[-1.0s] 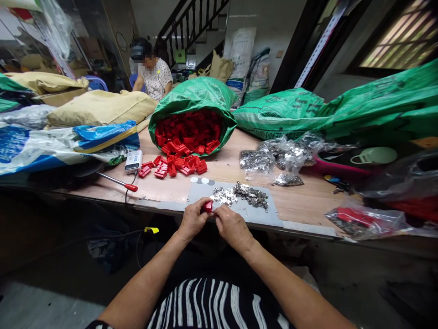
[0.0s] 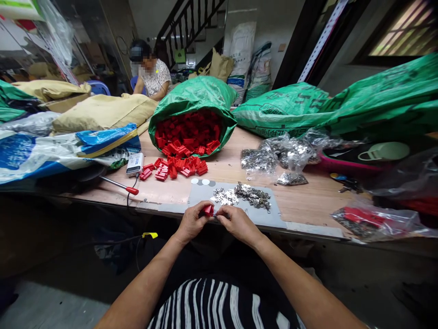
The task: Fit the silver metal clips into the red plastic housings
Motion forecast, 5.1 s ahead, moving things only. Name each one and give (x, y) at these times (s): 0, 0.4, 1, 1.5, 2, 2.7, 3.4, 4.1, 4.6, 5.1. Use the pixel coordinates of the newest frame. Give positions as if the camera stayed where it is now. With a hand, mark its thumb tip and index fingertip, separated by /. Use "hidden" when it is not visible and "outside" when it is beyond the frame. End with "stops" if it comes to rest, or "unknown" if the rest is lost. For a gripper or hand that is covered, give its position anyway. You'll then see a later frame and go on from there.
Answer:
red plastic housing: (209, 211) (208, 209) (211, 215) (210, 226) (204, 231) hidden hidden hidden hidden hidden
red plastic housing: hidden hidden hidden hidden hidden hidden (207, 187) (206, 217) (212, 221) (215, 217)
left hand: (213, 216)/(215, 206) (213, 215)/(214, 205) (207, 207)/(206, 211) (206, 215)/(208, 220) (211, 237)/(208, 224) (207, 241)/(207, 233) (209, 236)/(209, 227) (212, 225)/(207, 207) (219, 230)/(217, 215) (217, 221)/(214, 212)
right hand: (220, 216)/(216, 218) (219, 216)/(215, 215) (219, 222)/(213, 209) (219, 222)/(212, 222) (239, 214)/(235, 212) (204, 177)/(203, 161) (198, 193)/(199, 185) (208, 215)/(204, 213) (219, 224)/(211, 222) (240, 217)/(234, 216)

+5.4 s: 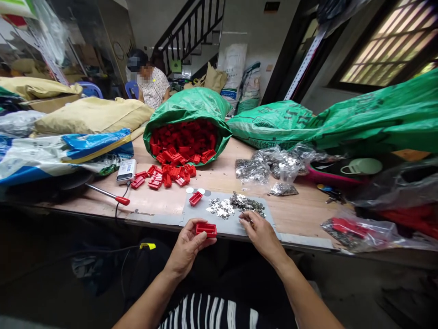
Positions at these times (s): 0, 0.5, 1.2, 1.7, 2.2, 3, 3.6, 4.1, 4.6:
red plastic housing: (206, 229) (209, 231) (210, 241) (207, 233) (211, 233) stops
small silver metal clip: hidden (233, 213) (216, 238) (217, 233) (219, 237) (219, 238) hidden hidden hidden
left hand: (206, 231)/(205, 221) (210, 235)/(207, 219) (206, 225)/(219, 237) (213, 232)/(213, 225) (211, 230)/(212, 216) (213, 231)/(214, 218) stops
right hand: (241, 218)/(240, 219) (235, 213)/(235, 214) (219, 244)/(219, 247) (221, 236)/(220, 237) (222, 235)/(221, 238) (223, 236)/(222, 239) (245, 212)/(242, 209) (242, 211)/(239, 210) (240, 210)/(238, 209)

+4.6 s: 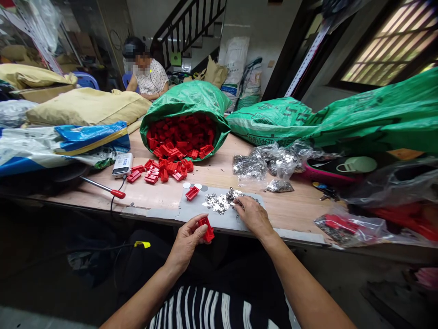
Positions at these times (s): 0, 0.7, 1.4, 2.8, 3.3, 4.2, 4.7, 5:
small yellow-handled screwdriver: hidden hidden (234, 221) (223, 226) (224, 226) stops
small silver metal clip: (232, 203) (237, 208) (220, 220) (214, 229) hidden hidden hidden hidden
left hand: (206, 224)/(207, 213) (210, 230)/(203, 217) (212, 229)/(206, 217) (211, 235)/(209, 220) (210, 234)/(207, 219) (212, 236)/(209, 221) stops
right hand: (237, 205)/(234, 204) (240, 207)/(240, 207) (225, 221)/(224, 222) (218, 228)/(215, 230) (218, 226)/(215, 228) (217, 227)/(220, 232) (220, 228)/(223, 234) (218, 229)/(223, 235)

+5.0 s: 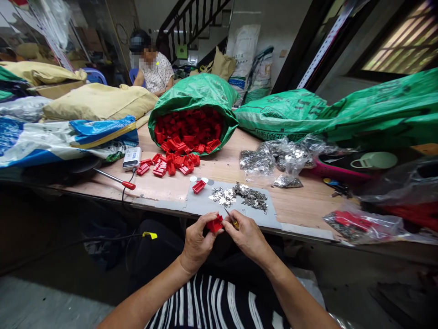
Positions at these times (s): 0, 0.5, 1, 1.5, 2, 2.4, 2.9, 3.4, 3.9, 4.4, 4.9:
red plastic housing: (216, 225) (216, 225) (217, 234) (216, 234) (208, 219) (206, 218) (208, 215) (209, 215) (212, 216) (204, 206) (204, 207)
small yellow-handled screwdriver: (233, 220) (233, 217) (231, 226) (232, 226) (230, 222) (228, 218) (226, 214) (226, 219) (230, 215) (222, 211) (219, 213)
small silver metal clip: hidden hidden hidden hidden hidden (226, 203) (217, 216) (216, 222) hidden hidden hidden
left hand: (219, 230)/(218, 215) (219, 230)/(217, 216) (222, 238)/(222, 222) (223, 241)/(220, 226) (210, 222)/(205, 210) (208, 218)/(204, 205) (209, 214)/(207, 200) (212, 216)/(211, 202) (218, 222)/(216, 207) (209, 211)/(209, 198) (210, 213)/(212, 198)
right hand: (225, 221)/(229, 227) (225, 219)/(229, 225) (220, 228)/(227, 229) (221, 229)/(227, 230) (228, 209)/(225, 207) (229, 203)/(228, 206) (217, 214)/(219, 219) (218, 223)/(216, 223) (219, 219)/(224, 219) (221, 213)/(215, 208) (219, 212)/(214, 212)

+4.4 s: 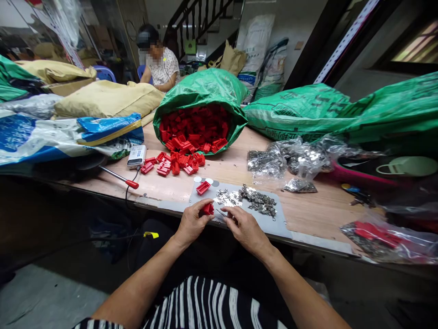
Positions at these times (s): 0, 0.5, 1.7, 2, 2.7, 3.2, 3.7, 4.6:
red plastic housing: (207, 209) (208, 210) (207, 212) (213, 219) (216, 228) (217, 234) (210, 233) hidden
red plastic housing: (203, 188) (203, 188) (203, 188) (203, 188) (203, 188) (203, 188) (203, 188) (199, 218)
small yellow-handled screwdriver: (227, 215) (224, 217) (224, 213) (226, 225) hidden hidden hidden hidden
left hand: (213, 215)/(214, 200) (214, 216)/(216, 201) (215, 218)/(214, 207) (215, 213)/(211, 217) (211, 216)/(216, 220) (213, 222)/(218, 227) (219, 239)/(215, 230) (207, 221)/(200, 209)
right hand: (226, 217)/(220, 212) (223, 217)/(218, 216) (226, 216)/(219, 215) (229, 227)/(222, 213) (226, 228)/(215, 222) (223, 233)/(214, 229) (230, 223)/(225, 219) (208, 220)/(204, 222)

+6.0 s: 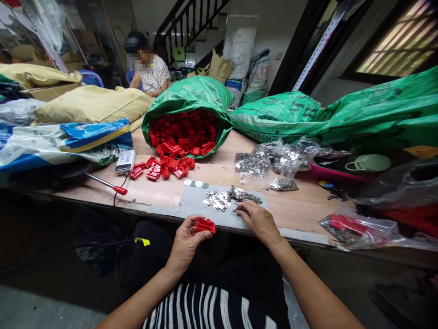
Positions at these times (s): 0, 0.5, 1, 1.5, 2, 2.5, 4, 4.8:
red plastic housing: (205, 226) (206, 225) (207, 228) (208, 229) (210, 233) (211, 240) (200, 222) (207, 225)
small yellow-handled screwdriver: hidden (223, 222) (226, 223) (229, 223) (226, 225) (226, 234) (229, 215) (224, 227)
small silver metal clip: (235, 210) (215, 223) (216, 225) hidden hidden hidden hidden hidden
small silver metal clip: hidden hidden hidden hidden hidden hidden (219, 214) (214, 235)
left hand: (211, 231)/(204, 218) (213, 231)/(209, 216) (211, 232)/(208, 218) (212, 234)/(211, 220) (215, 238)/(214, 224) (218, 247)/(217, 232) (203, 224)/(198, 207) (209, 228)/(208, 212)
right hand: (239, 209)/(237, 209) (218, 224)/(216, 225) (218, 223)/(214, 227) (217, 225)/(221, 226) (215, 229)/(222, 229) (218, 238)/(224, 235) (220, 214)/(218, 215) (214, 236)/(214, 229)

